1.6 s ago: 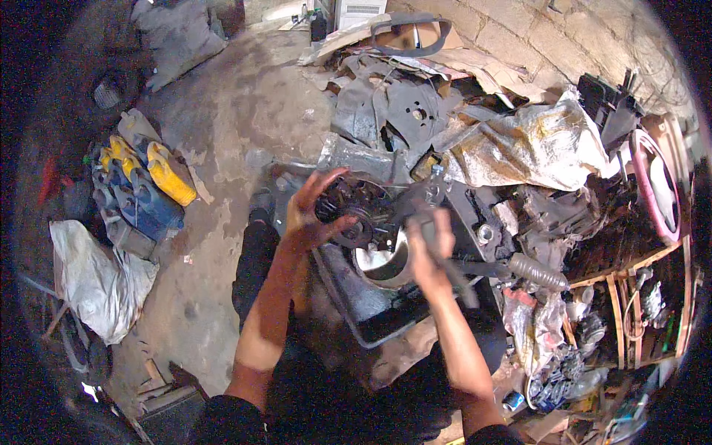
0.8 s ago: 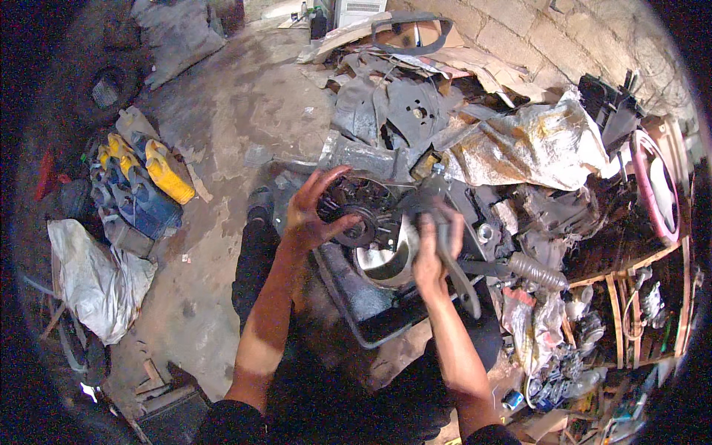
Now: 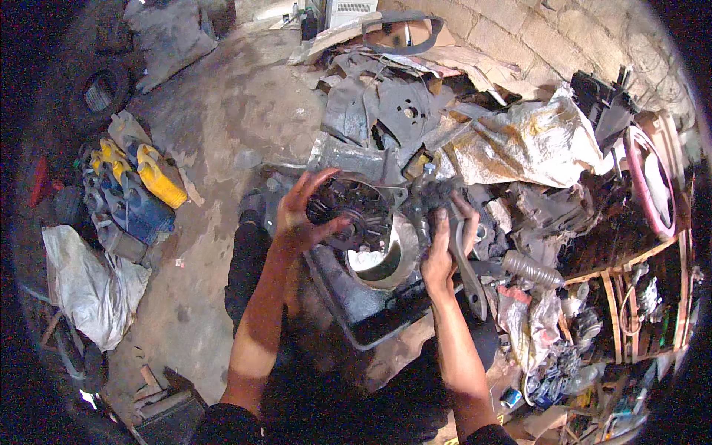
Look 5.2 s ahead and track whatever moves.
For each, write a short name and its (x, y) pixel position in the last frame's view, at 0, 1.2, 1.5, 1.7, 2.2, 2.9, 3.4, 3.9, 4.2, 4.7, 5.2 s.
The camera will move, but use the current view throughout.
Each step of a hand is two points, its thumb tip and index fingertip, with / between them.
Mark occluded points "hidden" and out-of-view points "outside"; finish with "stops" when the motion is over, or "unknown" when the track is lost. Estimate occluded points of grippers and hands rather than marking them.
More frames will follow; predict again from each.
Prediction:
brush with long curved dark handle: (457, 251) (444, 256) (420, 267) (445, 261) (414, 271) (427, 259) (416, 270) (421, 266) (411, 271) (414, 276) (418, 271)
right hand: (438, 211)/(450, 198) (419, 223)/(426, 212) (399, 243)/(402, 233) (419, 225)/(424, 212) (391, 239)/(397, 227) (408, 225)/(414, 212) (394, 243)/(397, 231) (394, 241)/(399, 228) (391, 238)/(403, 222) (395, 248)/(400, 234) (399, 245)/(406, 230)

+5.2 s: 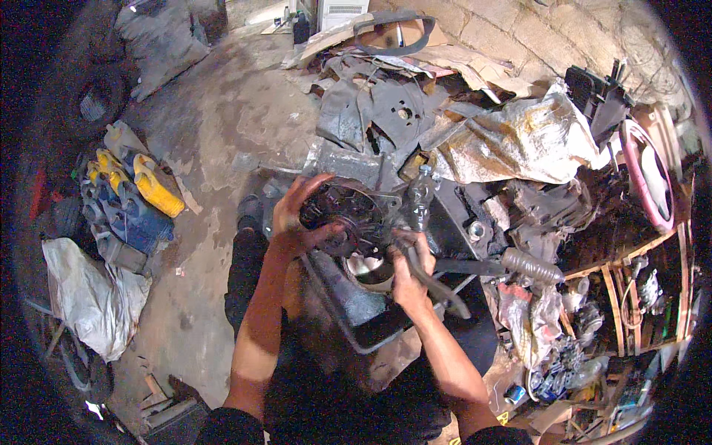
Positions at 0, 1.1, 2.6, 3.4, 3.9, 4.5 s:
brush with long curved dark handle: (418, 273) (410, 273) (445, 263) (432, 266) (446, 261) (420, 270)
right hand: (398, 247)/(405, 232) (391, 245)/(394, 232) (424, 228)/(427, 211) (407, 238)/(409, 224) (427, 222)/(432, 207) (394, 246)/(397, 232)

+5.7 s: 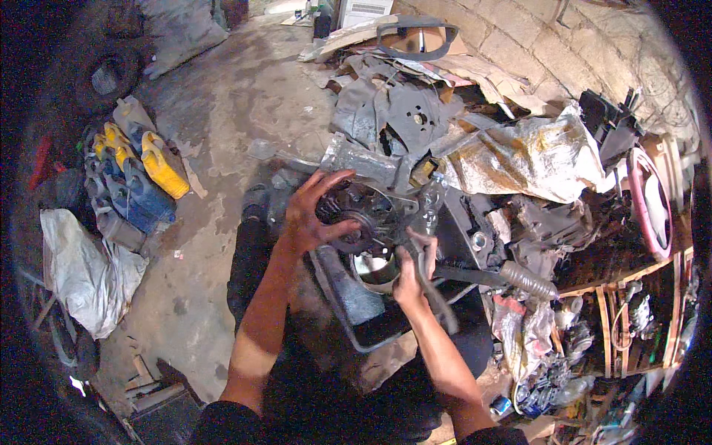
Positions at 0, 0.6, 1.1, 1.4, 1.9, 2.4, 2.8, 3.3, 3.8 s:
brush with long curved dark handle: (424, 280) (433, 273) (451, 268) (429, 277) (446, 267) (447, 263) (448, 272) (414, 284) (413, 291)
right hand: (405, 247)/(411, 233) (410, 246)/(413, 234) (423, 238)/(430, 224) (407, 250)/(408, 237) (423, 240)/(424, 228) (423, 231)/(429, 218) (422, 238)/(428, 224) (400, 253)/(404, 241) (398, 260)/(404, 248)

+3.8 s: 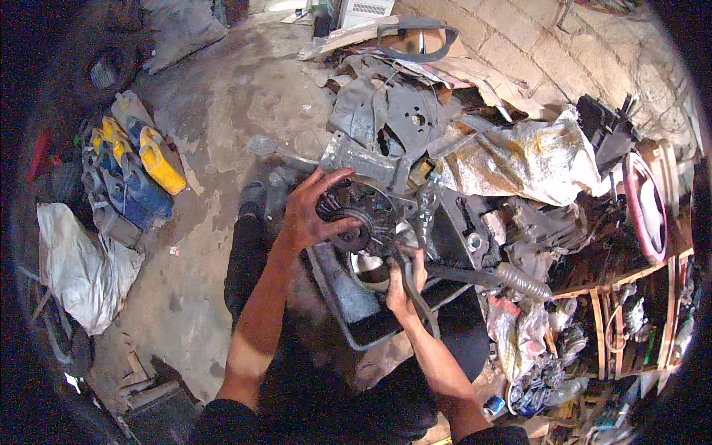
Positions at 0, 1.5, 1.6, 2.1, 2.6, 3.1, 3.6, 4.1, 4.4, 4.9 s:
brush with long curved dark handle: (409, 287) (437, 263) (426, 272) (430, 267) (437, 267) (457, 267) (440, 264) (416, 277) (447, 264) (414, 281)
right hand: (396, 256)/(401, 244) (417, 236)/(418, 225) (405, 251)/(405, 240) (414, 248)/(409, 240) (419, 240)/(422, 229) (427, 224)/(433, 213) (419, 231)/(422, 219) (402, 243)/(408, 230) (422, 228)/(427, 215) (405, 244)/(409, 232)

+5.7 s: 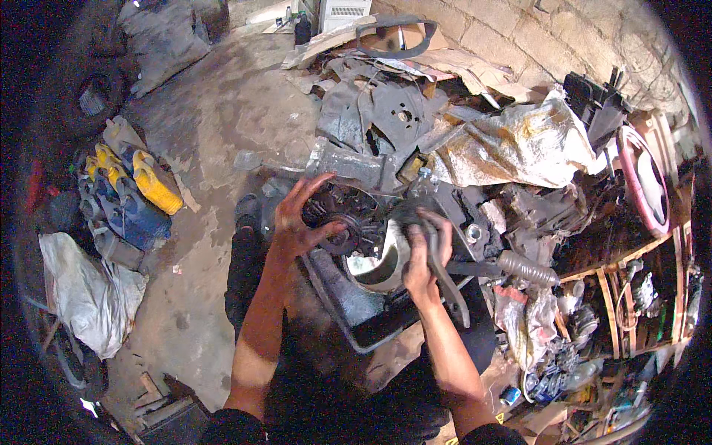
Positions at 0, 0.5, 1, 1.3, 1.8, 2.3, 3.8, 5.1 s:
brush with long curved dark handle: (435, 263) (420, 268) (413, 278) (437, 257) (411, 272) (413, 275) (432, 268) (436, 261)
right hand: (408, 232)/(411, 219) (397, 237)/(402, 226) (393, 251)/(397, 239) (412, 226)/(415, 214) (398, 238)/(406, 223) (392, 249)/(394, 239) (409, 240)/(412, 229) (408, 230)/(411, 218)

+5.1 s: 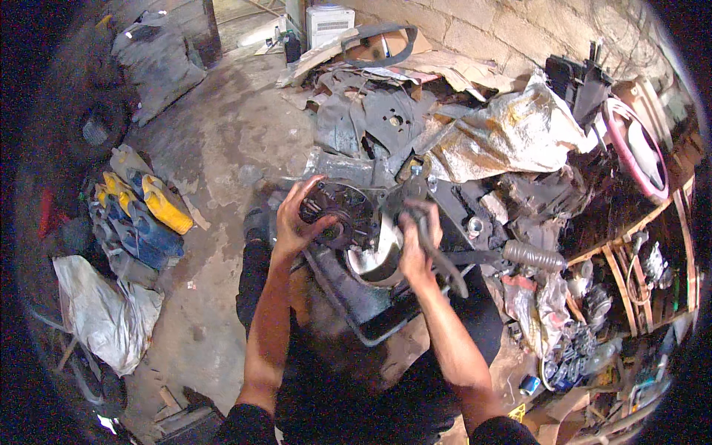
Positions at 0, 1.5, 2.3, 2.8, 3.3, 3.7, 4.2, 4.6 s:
round black finned engine part: (338, 214) (355, 212) (358, 216) (345, 216) stops
brush with long curved dark handle: (429, 247) (400, 251) (400, 263) (416, 257) (420, 252) (416, 260) (434, 251) (419, 241)
left hand: (339, 219)/(323, 176) (351, 187)/(353, 175) (352, 190)/(354, 181) (353, 191)/(357, 182) (362, 188)/(356, 180) (358, 202)/(355, 184) (355, 195)/(354, 184) (355, 191)/(353, 182)
right hand: (400, 221)/(402, 209) (381, 231)/(389, 216) (378, 236)/(385, 224) (395, 227)/(401, 215) (395, 225)/(400, 216) (392, 231)/(397, 225) (405, 219)/(409, 214) (394, 218)/(402, 211)

